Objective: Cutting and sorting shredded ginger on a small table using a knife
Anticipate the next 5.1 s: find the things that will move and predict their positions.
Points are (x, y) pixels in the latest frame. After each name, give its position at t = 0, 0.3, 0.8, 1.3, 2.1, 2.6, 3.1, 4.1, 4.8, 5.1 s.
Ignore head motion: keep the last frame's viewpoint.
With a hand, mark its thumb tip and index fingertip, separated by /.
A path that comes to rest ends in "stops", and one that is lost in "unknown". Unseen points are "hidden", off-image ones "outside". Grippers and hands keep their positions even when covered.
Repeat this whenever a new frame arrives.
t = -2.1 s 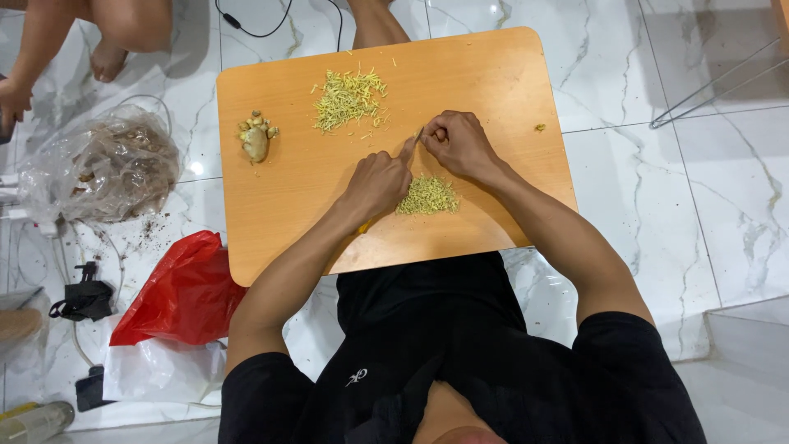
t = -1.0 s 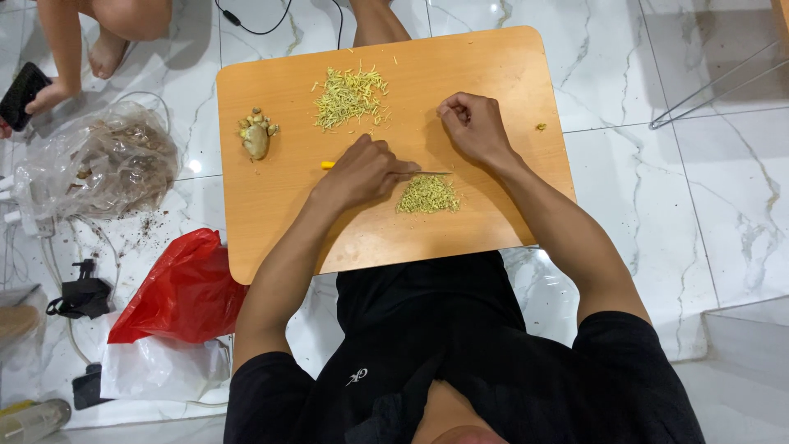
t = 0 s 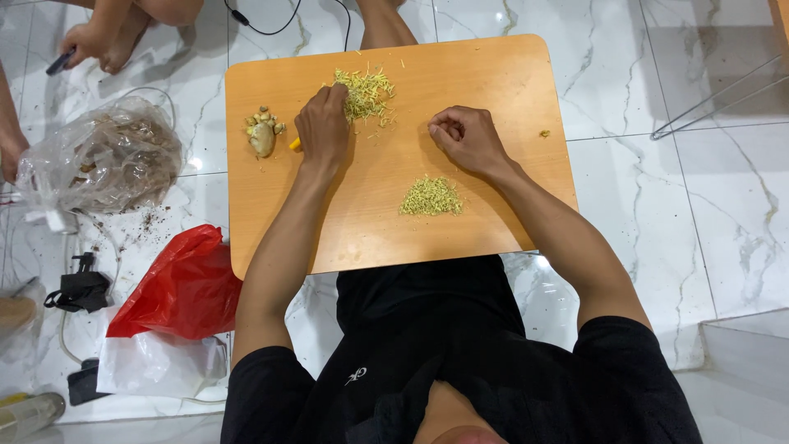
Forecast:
knife with yellow handle: (333, 109) (335, 104) (380, 127) (399, 141) (401, 154) (402, 158) (372, 159) (398, 180) stops
left hand: (335, 103)/(344, 99) (343, 97)/(344, 80) (400, 123)/(406, 120) (417, 137)/(421, 134) (408, 139)/(424, 136) (413, 141)/(426, 136) (403, 147)/(395, 114) (408, 179)/(412, 147) (408, 179)/(415, 146) (409, 181)/(412, 153)
right hand: (432, 131)/(432, 131) (432, 132)/(431, 130) (425, 128)/(413, 120) (425, 142)/(418, 136) (430, 134)/(421, 133) (427, 142)/(423, 138) (430, 150)/(427, 143) (431, 149)/(430, 140) stops

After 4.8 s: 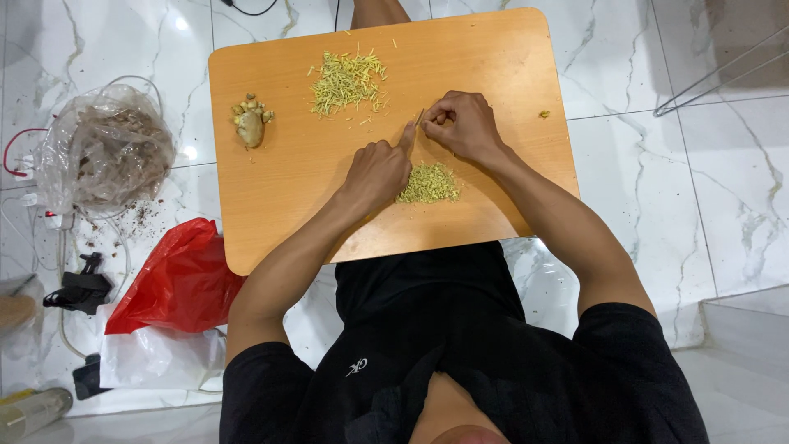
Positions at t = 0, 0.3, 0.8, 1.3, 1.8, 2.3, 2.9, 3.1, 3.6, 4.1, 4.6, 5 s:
knife with yellow handle: (396, 162) (393, 164) (394, 164) (395, 165) (396, 164) (374, 149) (328, 95) (313, 97) (317, 94) (326, 94) stops
left hand: (402, 163)/(408, 127) (403, 165)/(406, 134) (403, 165)/(406, 132) (406, 165)/(408, 132) (406, 164)/(411, 135) (390, 146)/(419, 138) (337, 100)/(340, 89) (329, 99)/(326, 77) (327, 75)/(324, 78) (327, 78)/(329, 63) (328, 73)/(327, 77) (323, 85)/(333, 72)
right hand: (427, 128)/(427, 122) (429, 128)/(427, 121) (430, 127)/(428, 120) (431, 127)/(428, 122) (433, 128)/(431, 122) (446, 109)/(443, 112) (430, 162)/(420, 161) (428, 154)/(420, 153) (422, 139)/(416, 134) (421, 136)/(414, 132) (423, 132)/(416, 128) (423, 130)/(417, 126)

